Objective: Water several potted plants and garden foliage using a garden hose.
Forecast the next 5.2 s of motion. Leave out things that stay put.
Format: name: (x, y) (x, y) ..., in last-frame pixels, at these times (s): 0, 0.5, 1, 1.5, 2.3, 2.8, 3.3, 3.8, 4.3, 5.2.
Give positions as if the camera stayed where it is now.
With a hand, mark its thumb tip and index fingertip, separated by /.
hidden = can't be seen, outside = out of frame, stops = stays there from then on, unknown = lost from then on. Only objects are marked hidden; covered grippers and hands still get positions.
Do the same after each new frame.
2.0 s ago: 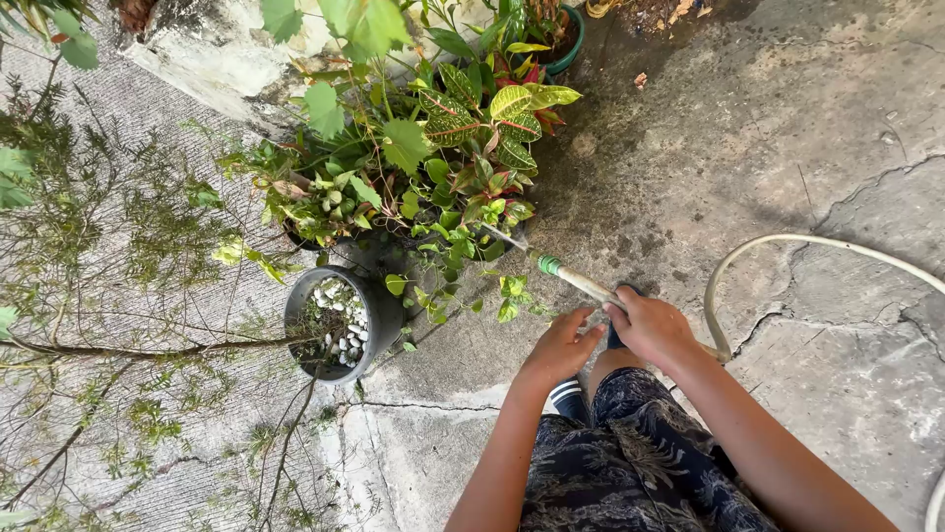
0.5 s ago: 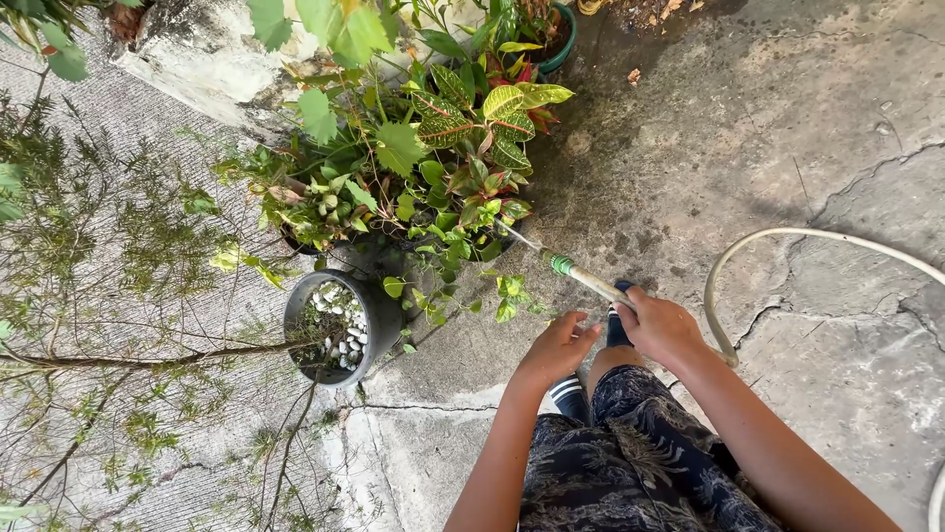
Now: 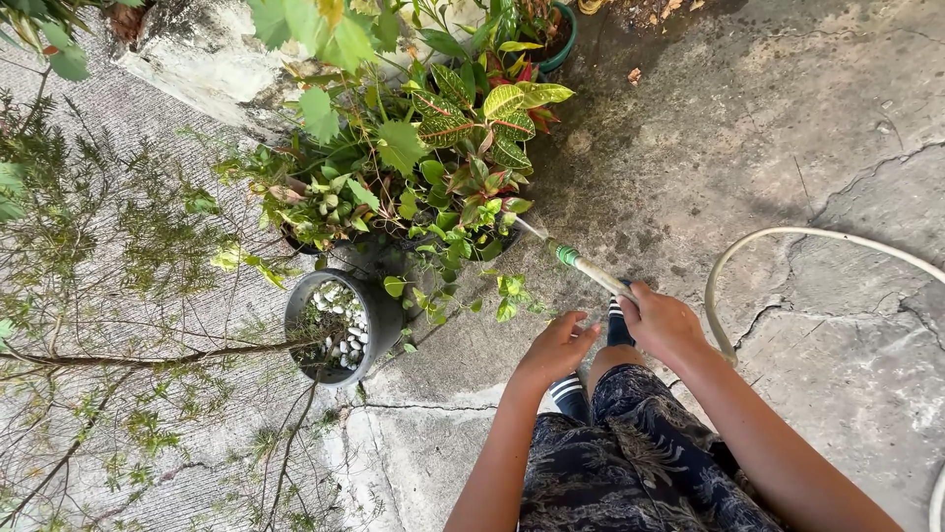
white garden hose with green nozzle connector: (600, 275) (596, 279) (595, 278) (602, 277) (609, 274) (589, 263) (593, 247) (595, 247) (588, 250) (582, 221)
left hand: (599, 327)/(583, 315) (600, 327)/(585, 315) (599, 329)/(584, 316) (598, 329)/(584, 316) (593, 347)/(587, 337) (580, 362)/(576, 351) (575, 354)/(574, 343) (580, 335)/(581, 326) (591, 302)/(576, 272) (572, 296)/(559, 271)
right hand: (622, 301)/(635, 295) (618, 304)/(631, 303) (620, 302)/(633, 301) (628, 302)/(638, 297) (633, 301)/(647, 297) (613, 285)/(628, 287) (616, 269)/(629, 268) (615, 271)/(626, 267) (608, 277)/(617, 278) (605, 246)/(613, 240)

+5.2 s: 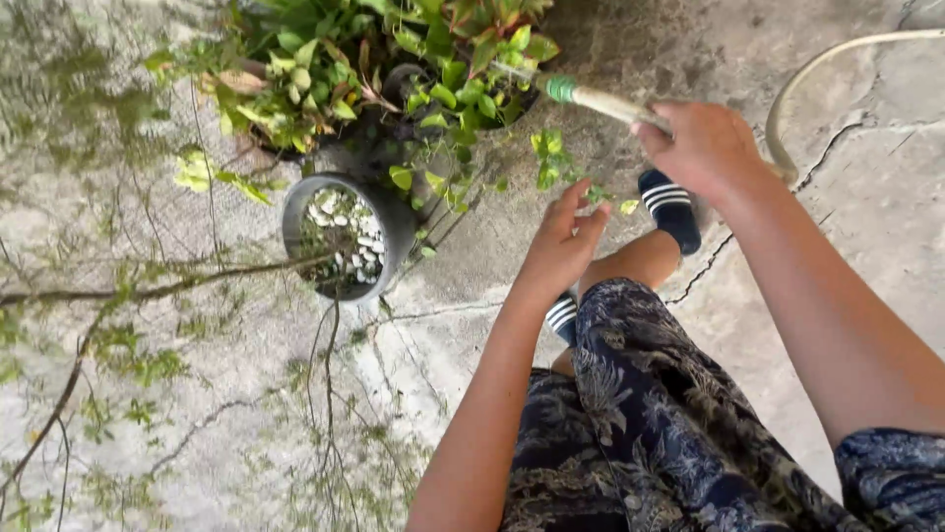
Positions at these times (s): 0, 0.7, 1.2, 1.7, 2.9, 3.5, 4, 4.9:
white garden hose with green nozzle connector: (608, 105) (611, 96) (610, 115) (618, 140) (600, 180) (599, 171) (586, 166) (585, 159)
left hand: (608, 209)/(586, 177) (594, 202)/(577, 176) (586, 204)/(571, 178) (580, 212)/(570, 190) (551, 216)/(547, 203) (539, 212)/(534, 198) stops
right hand: (643, 134)/(650, 123) (641, 125)/(650, 127) (642, 147)/(651, 143) (646, 170)/(658, 169) (637, 211)/(642, 204) (640, 207)/(641, 202) (627, 200)/(631, 199) (623, 191)/(632, 189)

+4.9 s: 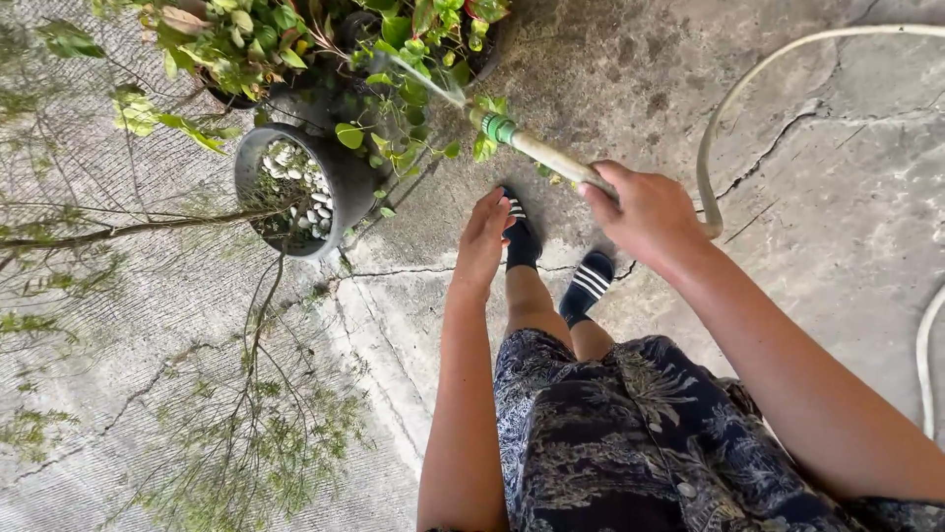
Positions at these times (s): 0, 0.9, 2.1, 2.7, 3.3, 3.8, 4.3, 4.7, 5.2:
white garden hose with green nozzle connector: (549, 157) (531, 143) (535, 153) (529, 155) (537, 177) (470, 166) (452, 178) (449, 171) (448, 185)
left hand: (503, 202)/(501, 190) (501, 208)/(499, 196) (494, 205)/(500, 197) (500, 193)/(494, 178) (517, 192)/(504, 174) (493, 210)/(485, 191) (461, 208)/(449, 184) stops
right hand: (582, 193)/(592, 191) (557, 173)/(571, 162) (562, 187)/(571, 165) (562, 190)/(572, 168) (567, 205)/(581, 178) (514, 204)/(530, 163) (497, 213)/(511, 174) (494, 204)/(506, 170) (493, 220)/(506, 186)

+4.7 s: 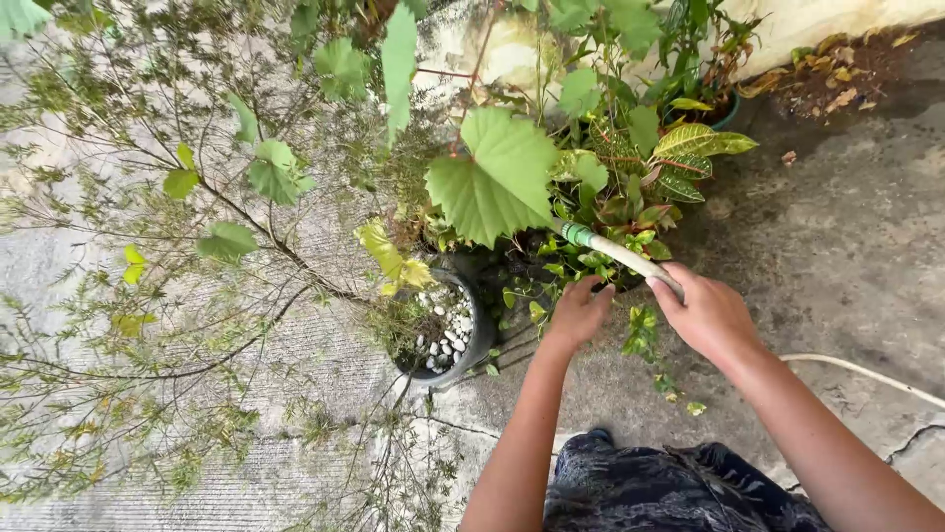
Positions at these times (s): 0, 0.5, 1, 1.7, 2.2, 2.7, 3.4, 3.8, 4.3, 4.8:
white garden hose with green nozzle connector: (625, 256) (615, 267) (611, 268) (608, 267) (613, 268) (615, 269) (621, 264) stops
right hand: (654, 285)/(663, 271) (644, 298)/(653, 284) (642, 296)/(654, 281) (634, 296)/(644, 283) (638, 297)/(648, 285) (640, 299)/(648, 289) (646, 298)/(659, 285) stops

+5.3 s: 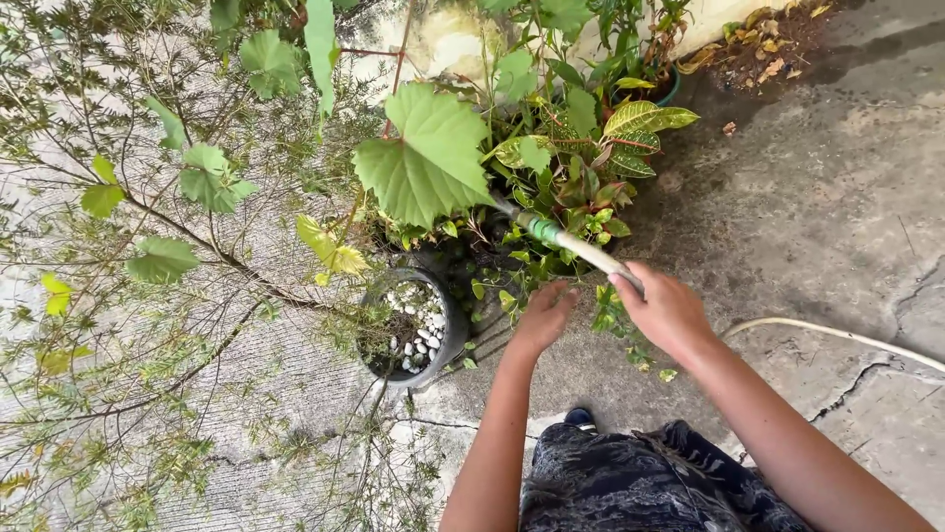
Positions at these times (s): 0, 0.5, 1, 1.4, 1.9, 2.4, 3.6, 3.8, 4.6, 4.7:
white garden hose with green nozzle connector: (591, 254) (619, 234) (603, 243) (628, 235) (659, 224) (642, 227) (633, 226) (648, 225) (655, 216) (656, 216)
right hand: (616, 284)/(619, 279) (641, 267)/(649, 272) (627, 275)/(633, 274) (649, 266)/(661, 264) (678, 256)/(687, 253) (663, 257)/(672, 260) (656, 259)/(667, 250) (667, 258)/(682, 248) (674, 247)/(686, 243) (675, 246)/(688, 242)

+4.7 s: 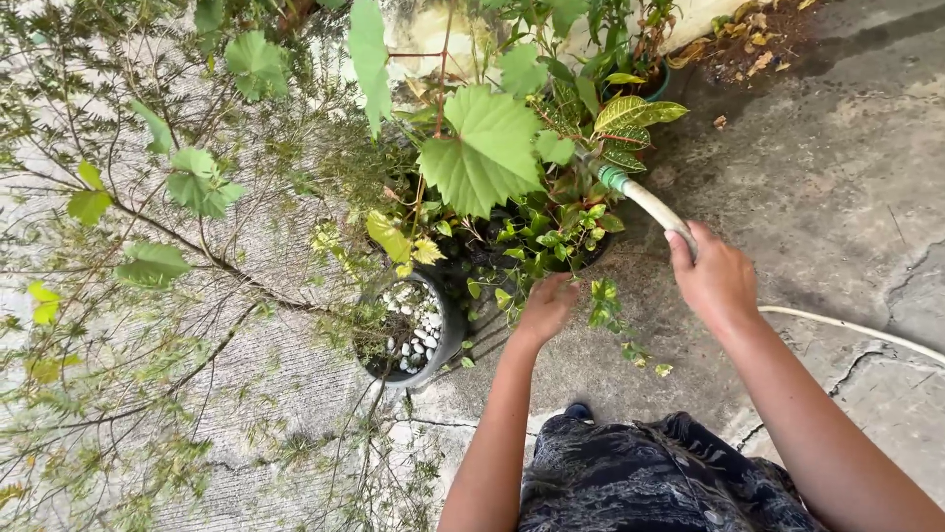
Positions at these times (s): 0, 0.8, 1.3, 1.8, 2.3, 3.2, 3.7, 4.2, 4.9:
white garden hose with green nozzle connector: (653, 205) (575, 227) (558, 229) (551, 254) (509, 307) (486, 304) (491, 305) (490, 309) (484, 324)
left hand: (576, 283)/(568, 273) (561, 286)/(551, 271) (551, 290)/(543, 277) (545, 296)/(534, 285) (521, 324)/(508, 314) unknown
right hand: (671, 235)/(684, 231) (610, 255)/(618, 240) (594, 259)/(600, 240) (581, 277)/(590, 266) (534, 319)/(541, 309) (506, 316)/(517, 311) (517, 319)/(521, 311) (517, 320)/(524, 316) (508, 334)/(511, 323)

